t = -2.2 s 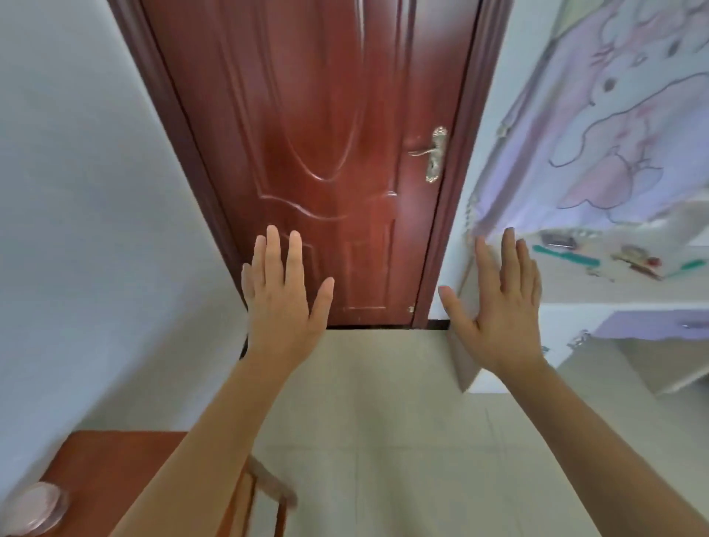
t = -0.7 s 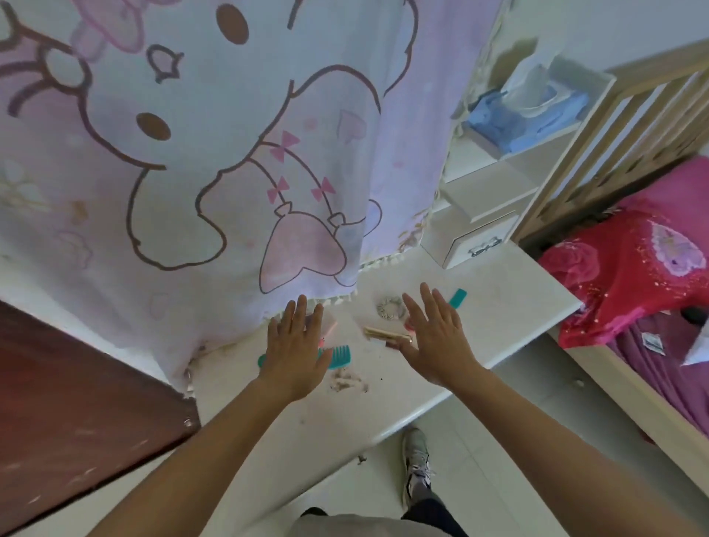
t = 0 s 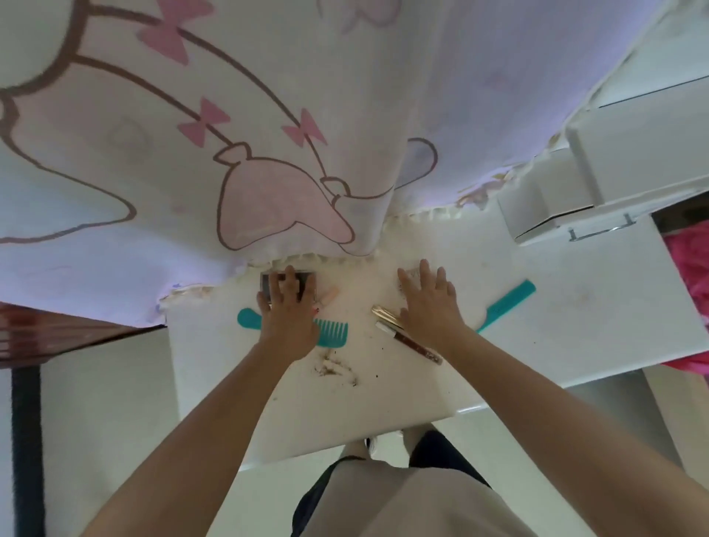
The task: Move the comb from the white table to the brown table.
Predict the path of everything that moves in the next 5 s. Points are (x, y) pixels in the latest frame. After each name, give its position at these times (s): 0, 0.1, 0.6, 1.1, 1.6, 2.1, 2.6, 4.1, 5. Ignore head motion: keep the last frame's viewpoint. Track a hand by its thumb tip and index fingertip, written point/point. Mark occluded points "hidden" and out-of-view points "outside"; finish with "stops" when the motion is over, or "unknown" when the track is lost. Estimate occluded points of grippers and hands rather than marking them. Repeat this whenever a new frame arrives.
dark rectangular makeup box: (286, 285) (288, 289) (297, 306) (194, 319) outside hidden outside outside outside
cream scrunchie: (410, 279) (410, 279) (379, 281) (279, 260) outside outside outside outside outside
left hand: (313, 319)/(307, 270) (316, 326)/(310, 274) (294, 333)/(284, 286) (207, 361)/(172, 320) outside unknown
right hand: (405, 307)/(404, 267) (403, 315)/(394, 279) (387, 306)/(374, 280) (298, 297)/(273, 268) outside outside outside outside outside

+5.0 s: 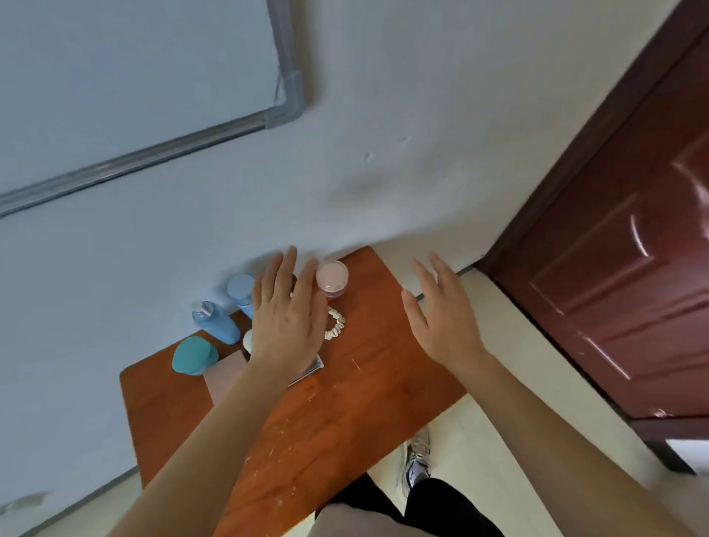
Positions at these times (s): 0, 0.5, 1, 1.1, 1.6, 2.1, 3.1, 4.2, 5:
left hand: (319, 292)/(311, 264) outside unknown
right hand: (407, 291)/(415, 259) outside unknown

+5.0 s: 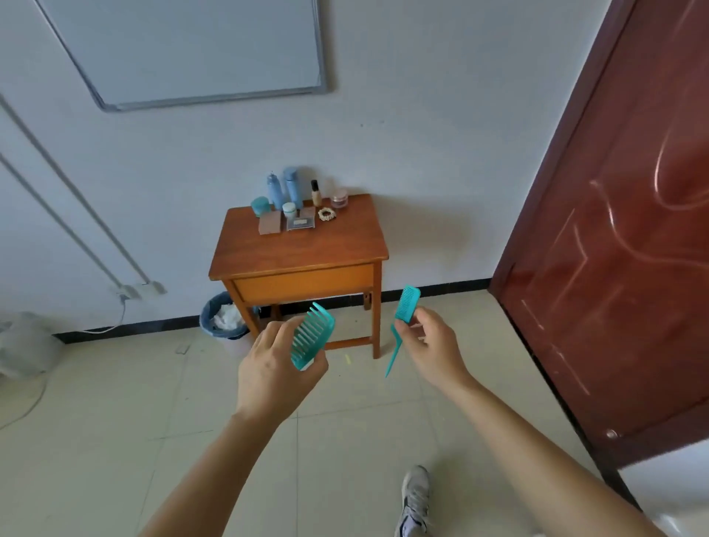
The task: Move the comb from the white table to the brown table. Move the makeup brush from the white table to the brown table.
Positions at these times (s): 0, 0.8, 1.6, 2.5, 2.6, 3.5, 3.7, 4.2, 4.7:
teal wide-tooth comb: (309, 338) (277, 221) (273, 239) (279, 242) stops
teal rat-tail comb: (402, 321) (341, 199) (320, 226) stops
left hand: (324, 357)/(304, 318) (290, 226)/(285, 203) (283, 238)/(286, 232) (298, 181)/(298, 174) (309, 177)/(310, 169) (596, 377)/(657, 355) (708, 504)/outside outside outside
right hand: (398, 321)/(399, 322) (340, 197)/(343, 196) (322, 224)/(324, 225) (338, 187)/(353, 177) (345, 188)/(362, 180) (641, 499)/outside outside unknown

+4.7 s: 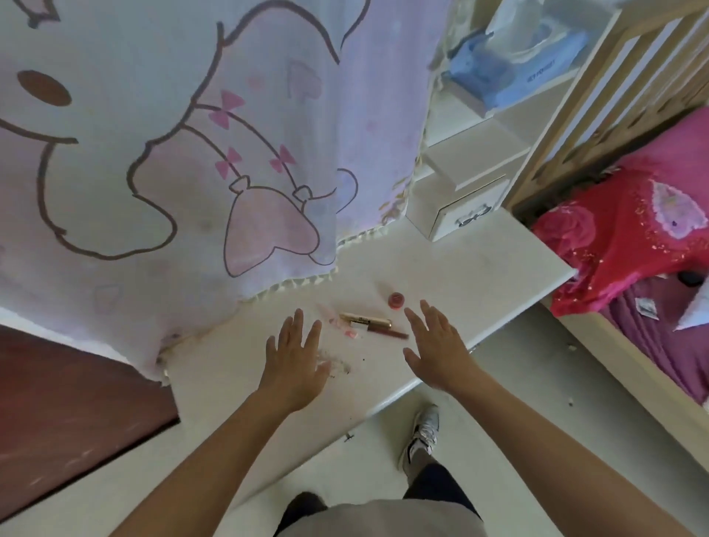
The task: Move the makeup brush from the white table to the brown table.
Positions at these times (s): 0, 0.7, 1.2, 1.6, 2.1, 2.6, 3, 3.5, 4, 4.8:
small pink cosmetic tube: (342, 327) (342, 327) (323, 305) (230, 370) hidden hidden hidden hidden hidden hidden
gold makeup brush tube: (367, 319) (372, 313) (377, 289) (296, 291) outside hidden hidden hidden hidden hidden
brown lip gloss with silver cap: (381, 330) (371, 321) (376, 297) (297, 298) outside hidden hidden hidden hidden hidden
left hand: (329, 355)/(315, 316) (362, 337)/(332, 301) (341, 311)/(325, 298) (263, 374)/(229, 365) unknown
right hand: (404, 345)/(411, 304) (387, 334)/(389, 327) (389, 306)/(395, 298) (307, 303)/(321, 302) outside unknown

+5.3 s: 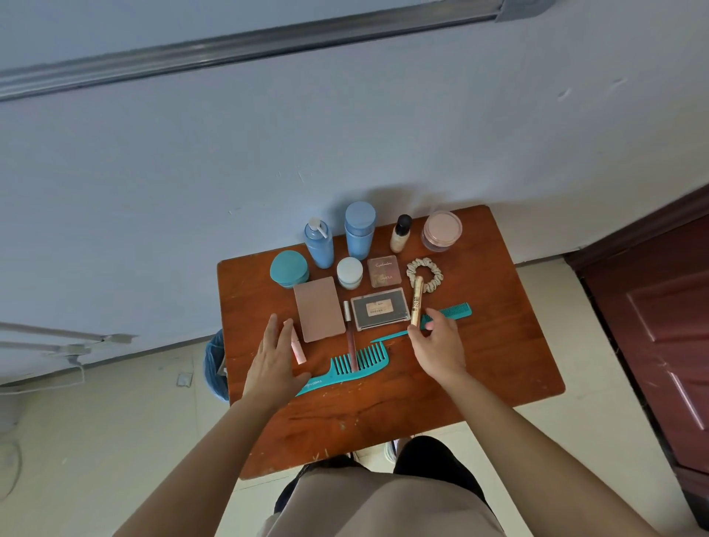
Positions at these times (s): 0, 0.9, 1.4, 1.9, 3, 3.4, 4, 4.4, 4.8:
left hand: (316, 372)/(290, 316) (395, 362)/(397, 311) outside outside outside outside outside outside unknown
right hand: (409, 323)/(426, 308) (531, 446)/(563, 426) outside unknown

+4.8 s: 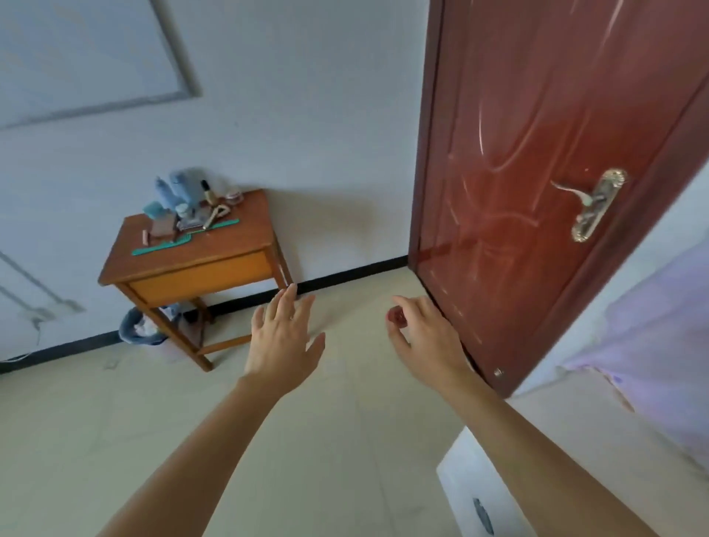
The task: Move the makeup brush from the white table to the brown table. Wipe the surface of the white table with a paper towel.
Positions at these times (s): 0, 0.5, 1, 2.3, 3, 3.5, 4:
small round red pot: (397, 317) (260, 255) (216, 193) (204, 237) (204, 237) hidden hidden
left hand: (325, 331)/(311, 291) (212, 276)/(197, 250) (181, 213)/(169, 195) (167, 218)/(166, 211) (244, 150)/(256, 136) (304, 235)/(340, 211) (518, 502)/(624, 490)
right hand: (392, 324)/(396, 303) (254, 258)/(254, 242) (212, 194)/(212, 183) (194, 212)/(201, 208) (257, 169)/(278, 154) (284, 295)/(311, 299) outside

